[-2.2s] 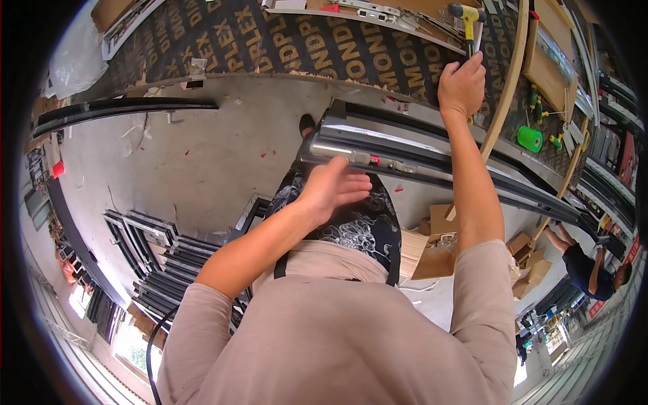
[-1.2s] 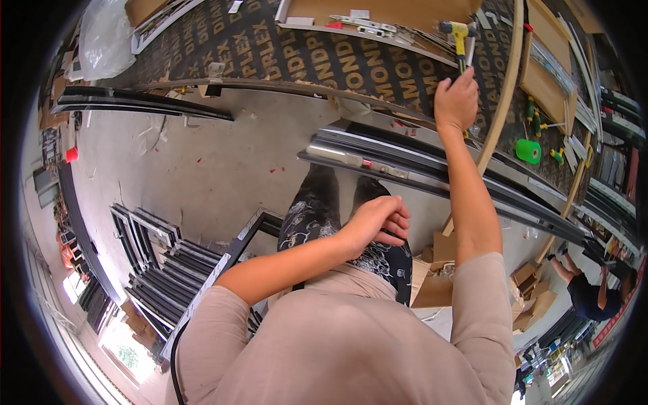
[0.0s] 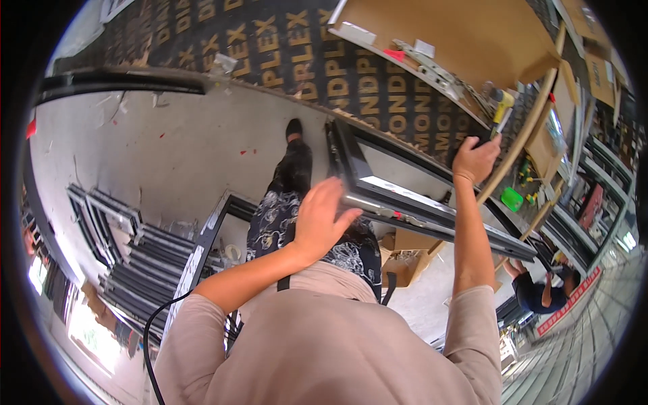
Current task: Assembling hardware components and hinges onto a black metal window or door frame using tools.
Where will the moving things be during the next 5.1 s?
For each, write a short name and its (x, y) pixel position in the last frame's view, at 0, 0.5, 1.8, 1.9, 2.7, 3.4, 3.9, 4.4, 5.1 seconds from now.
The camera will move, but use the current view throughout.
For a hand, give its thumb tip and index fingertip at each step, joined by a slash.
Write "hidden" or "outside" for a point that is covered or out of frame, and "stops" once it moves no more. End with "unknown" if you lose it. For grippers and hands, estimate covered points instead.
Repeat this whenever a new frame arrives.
green and yellow T-handle hex key: (498, 130) (489, 124) (479, 244) (465, 251) (407, 244) (375, 250) (409, 224) (412, 230) (398, 242)
left hand: (355, 211)/(341, 189) (344, 199)/(332, 182) (333, 184)/(323, 170) (334, 184)/(323, 170) (351, 190)/(338, 173) (350, 188)/(338, 172) unknown
right hand: (476, 137)/(501, 135) (468, 133)/(492, 128) (481, 236)/(490, 228) (458, 248)/(467, 239) (410, 245)/(411, 236) (389, 243)/(386, 239) (398, 219)/(398, 223) (423, 233)/(413, 210) (406, 252)/(409, 224)

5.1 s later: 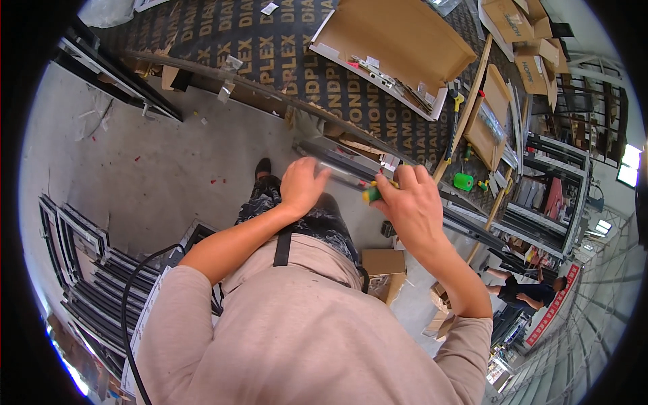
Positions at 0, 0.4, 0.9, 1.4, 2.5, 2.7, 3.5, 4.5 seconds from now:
green and yellow T-handle hex key: (373, 192) (382, 194) (384, 191) (371, 199) hidden hidden (377, 190) (386, 203)
right hand: (380, 204)/(379, 170) (389, 210)/(378, 177) (383, 171)/(377, 165) (368, 217)/(370, 183) (391, 185)/(377, 168) (376, 189)/(368, 179) (356, 190)/(362, 200) (378, 203)/(383, 197)

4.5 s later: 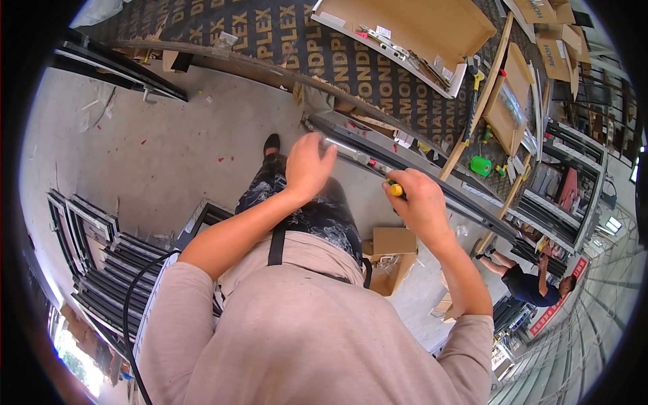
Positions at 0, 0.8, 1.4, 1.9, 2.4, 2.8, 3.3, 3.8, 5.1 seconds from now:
green and yellow T-handle hex key: (395, 188) (383, 185) (374, 182) (383, 186) (377, 187) (391, 181) (380, 186) (397, 176) (365, 194)
left hand: (333, 148)/(321, 139) (331, 147)/(317, 137) (352, 171)/(364, 166) (358, 168)/(363, 166) (356, 167)/(369, 165) (359, 167)/(370, 164) (358, 170)/(369, 165) (359, 170)/(369, 167) (358, 172)/(363, 171)
right hand: (386, 188)/(392, 182) (379, 196)/(374, 181) (377, 176)/(369, 172) (389, 183)/(401, 164) (391, 182)/(399, 164) (396, 168)/(404, 157) (390, 168)/(400, 158) (389, 168)/(406, 151) (373, 192)/(375, 182)

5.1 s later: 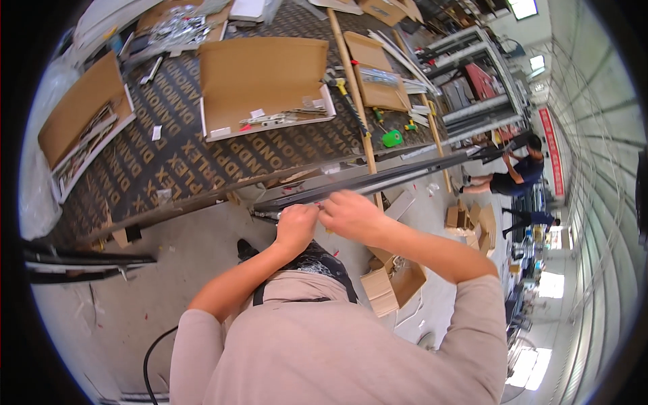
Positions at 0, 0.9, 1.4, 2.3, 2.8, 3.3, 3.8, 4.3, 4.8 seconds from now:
green and yellow T-handle hex key: (328, 227) (318, 196) (407, 190) (446, 216) (406, 130) (406, 123) stops
long flat silver metal strip: hidden hidden hidden hidden hidden (374, 82) (397, 81) (440, 172) (436, 179)
left hand: (314, 218)/(317, 214) (317, 222)/(313, 214) (312, 200)/(313, 188) (410, 222)/(410, 218) (422, 191)/(423, 168) (416, 191)/(414, 172) (395, 188)/(392, 166) (437, 174)/(428, 153) (432, 179)/(426, 159)
right hand: (332, 222)/(328, 215) (307, 188)/(308, 205) (372, 197)/(364, 195) (431, 221)/(428, 217) (399, 141)/(396, 140) (404, 85)/(402, 84) (429, 92)/(427, 90) (464, 158)/(467, 158) (460, 163)/(464, 161)

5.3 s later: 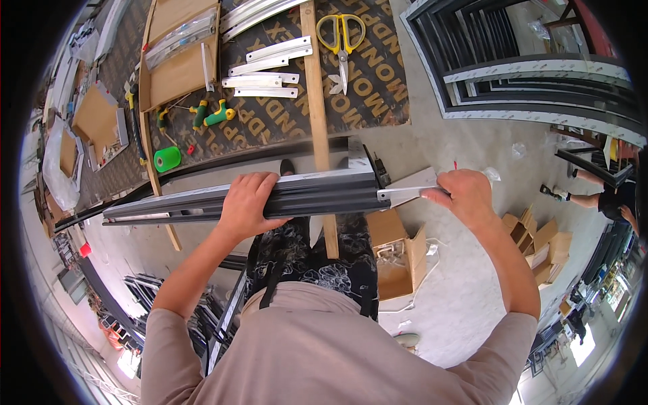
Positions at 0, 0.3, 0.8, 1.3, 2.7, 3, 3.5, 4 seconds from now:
long flat silver metal strip: (412, 192) (410, 197) (360, 201) (311, 203) stops
silver metal hinge fitting: hidden hidden hidden hidden hidden hidden (123, 146) (85, 151)
left hand: (283, 218)/(276, 176) (283, 219)/(276, 176) (280, 218)/(275, 176) (286, 217)/(279, 172) (141, 140)/(137, 138) (143, 129)/(136, 130) (119, 149)/(121, 144) (85, 151)/(80, 148)
right hand: (424, 196)/(449, 195) (419, 198)/(444, 198) (388, 191)/(398, 183) (396, 197)/(394, 186) (346, 160)/(357, 164) (356, 158)/(367, 165) (358, 162)/(369, 169) (350, 165)/(360, 170)

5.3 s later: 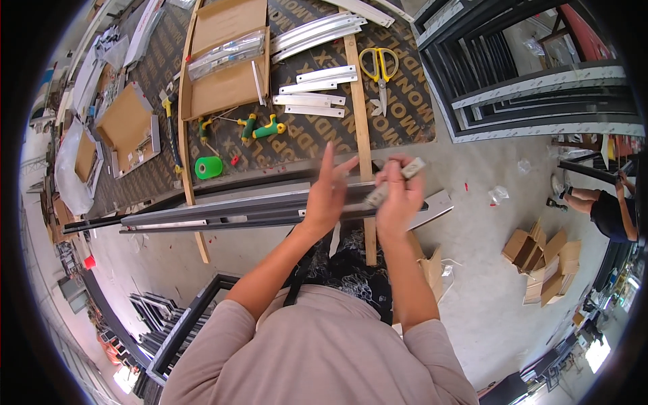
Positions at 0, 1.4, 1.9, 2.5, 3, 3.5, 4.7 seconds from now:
silver metal hinge fitting: (397, 180) (432, 204) (436, 205) (442, 199) (449, 206) (452, 221) (432, 211)
left hand: (341, 181)/(325, 144) (379, 220)/(388, 210) (380, 219)/(388, 211) (382, 221)/(390, 211) (376, 221)/(385, 196) (369, 221)/(378, 195) (363, 230)/(374, 202)
right hand: (391, 164)/(390, 161) (427, 209)/(433, 203) (430, 207)/(436, 202) (430, 206)/(434, 200) (453, 213)/(449, 199) (449, 224)/(447, 212) (439, 217)/(432, 202)

